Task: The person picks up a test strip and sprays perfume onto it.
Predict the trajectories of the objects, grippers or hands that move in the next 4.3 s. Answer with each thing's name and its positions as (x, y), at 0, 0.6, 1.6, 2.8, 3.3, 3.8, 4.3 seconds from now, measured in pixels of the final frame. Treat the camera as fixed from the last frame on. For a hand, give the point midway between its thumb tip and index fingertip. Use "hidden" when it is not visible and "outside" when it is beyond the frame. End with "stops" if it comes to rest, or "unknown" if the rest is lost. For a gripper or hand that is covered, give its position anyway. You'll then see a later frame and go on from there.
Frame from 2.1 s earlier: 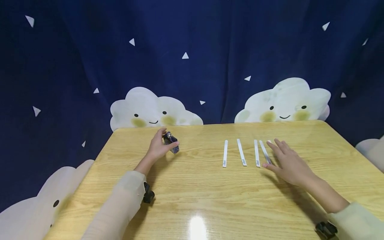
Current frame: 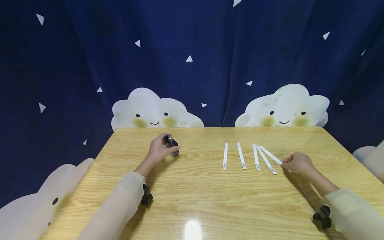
dark glass perfume bottle: (172, 145) (173, 149) (174, 149) (170, 145) (173, 148) (181, 155) (186, 155)
white paper test strip: (273, 157) (279, 153) (275, 147) (276, 144) (272, 146) (257, 145) (240, 147)
left hand: (176, 141) (176, 144) (178, 141) (172, 137) (175, 139) (184, 146) (189, 147)
right hand: (285, 165) (287, 159) (282, 153) (283, 152) (280, 153) (264, 154) (247, 157)

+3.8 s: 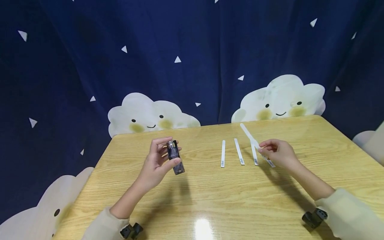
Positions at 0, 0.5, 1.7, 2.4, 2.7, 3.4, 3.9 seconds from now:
white paper test strip: (253, 141) (236, 144) (212, 149) (210, 151) (212, 150) (229, 146) (248, 140)
left hand: (178, 148) (183, 148) (186, 149) (187, 150) (183, 148) (179, 148) (175, 151)
right hand: (260, 149) (243, 153) (223, 161) (221, 162) (223, 161) (238, 156) (255, 149)

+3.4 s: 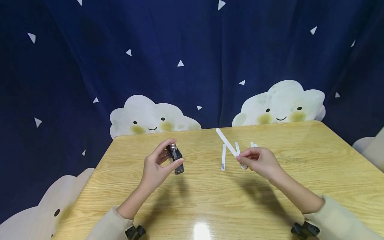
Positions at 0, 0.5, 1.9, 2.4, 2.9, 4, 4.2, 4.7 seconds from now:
dark glass perfume bottle: (176, 159) (172, 162) (167, 163) stops
white paper test strip: (230, 148) (245, 144) (272, 152) stops
white paper test strip: (256, 146) (256, 146) (256, 146) (256, 146) (256, 146) (264, 157) (261, 157) (256, 160)
left hand: (181, 150) (176, 153) (173, 154) (172, 155) stops
right hand: (239, 159) (256, 152) (287, 161) (289, 159) (274, 163) (272, 169) stops

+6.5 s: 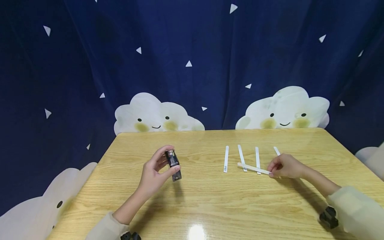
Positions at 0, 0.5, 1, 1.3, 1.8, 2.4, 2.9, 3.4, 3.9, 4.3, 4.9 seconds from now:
white paper test strip: (256, 169) (242, 170) (224, 166) (218, 161) (211, 160) (211, 161) (214, 162) (230, 160) (258, 156) (273, 156) (277, 159)
right hand: (270, 175) (254, 179) (234, 177) (226, 173) (218, 173) (218, 174) (219, 175) (233, 172) (260, 167) (274, 168) (280, 168)

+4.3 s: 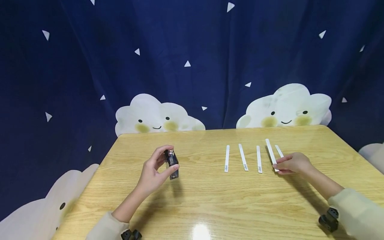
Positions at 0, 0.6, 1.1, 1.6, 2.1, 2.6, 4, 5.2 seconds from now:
dark glass perfume bottle: (172, 164) (169, 164) (167, 164) (163, 165) (164, 164) (164, 163) (166, 164) (171, 163)
white paper test strip: (259, 159) (259, 159) (259, 159) (259, 159) (243, 160) (249, 159) (234, 159) (213, 157)
left hand: (177, 157) (173, 156) (171, 156) (168, 157) (169, 156) (170, 156) (172, 155) (176, 155)
right hand: (275, 166) (281, 166) (286, 168) (269, 167) (261, 167) (265, 169) (250, 167) (228, 166)

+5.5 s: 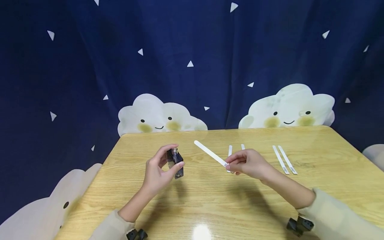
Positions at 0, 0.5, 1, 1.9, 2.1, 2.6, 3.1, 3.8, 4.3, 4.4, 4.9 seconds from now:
dark glass perfume bottle: (176, 163) (174, 163) (173, 163) (172, 163) (172, 162) (172, 163) (170, 163) stops
white paper test strip: (214, 156) (212, 156) (212, 156) (227, 153) (233, 152) (248, 151) (264, 156) (260, 152) stops
left hand: (183, 154) (180, 154) (179, 154) (177, 154) (178, 154) (178, 154) (175, 155) stops
right hand: (227, 166) (226, 165) (227, 166) (239, 165) (243, 164) (256, 162) (272, 165) (274, 165) (255, 166) (252, 167) (249, 165)

